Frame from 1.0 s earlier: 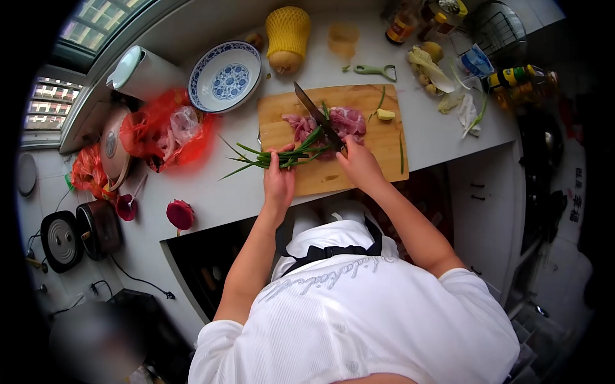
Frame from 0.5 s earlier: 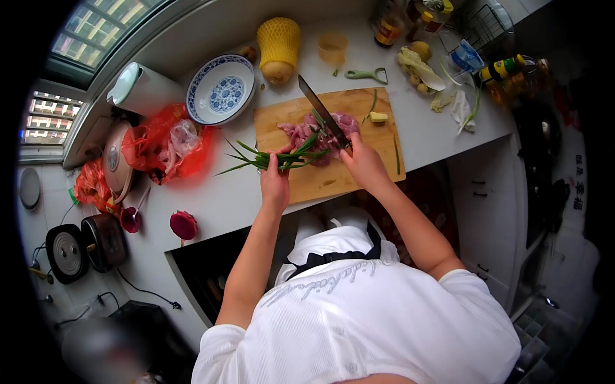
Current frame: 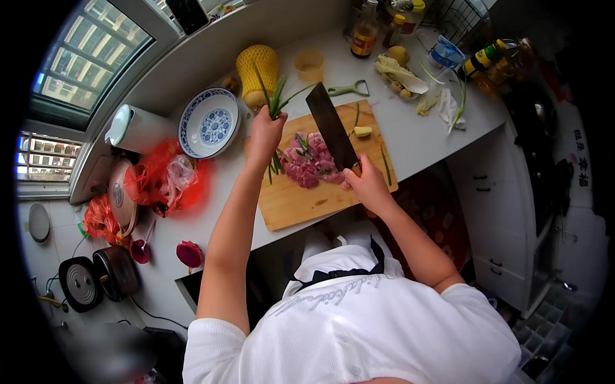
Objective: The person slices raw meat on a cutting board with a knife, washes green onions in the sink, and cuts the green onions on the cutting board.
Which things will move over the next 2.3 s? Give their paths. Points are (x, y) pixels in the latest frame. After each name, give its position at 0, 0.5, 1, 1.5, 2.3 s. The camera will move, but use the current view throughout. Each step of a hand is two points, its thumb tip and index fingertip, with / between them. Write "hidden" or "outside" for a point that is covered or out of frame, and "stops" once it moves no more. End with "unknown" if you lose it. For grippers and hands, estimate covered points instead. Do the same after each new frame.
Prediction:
bunch of green onions: (270, 117) (310, 93) (254, 167) (255, 219) (271, 201)
cleaver knife: (335, 131) (386, 143) (332, 135) (304, 149) (299, 147)
left hand: (285, 114)/(278, 115) (314, 92)/(310, 93) (265, 152)/(260, 153) (258, 202)/(262, 207) (272, 187)/(276, 193)
right hand: (346, 170)/(351, 162) (394, 181)/(396, 177) (349, 176)/(356, 167) (324, 179)/(332, 169) (321, 175)/(329, 164)

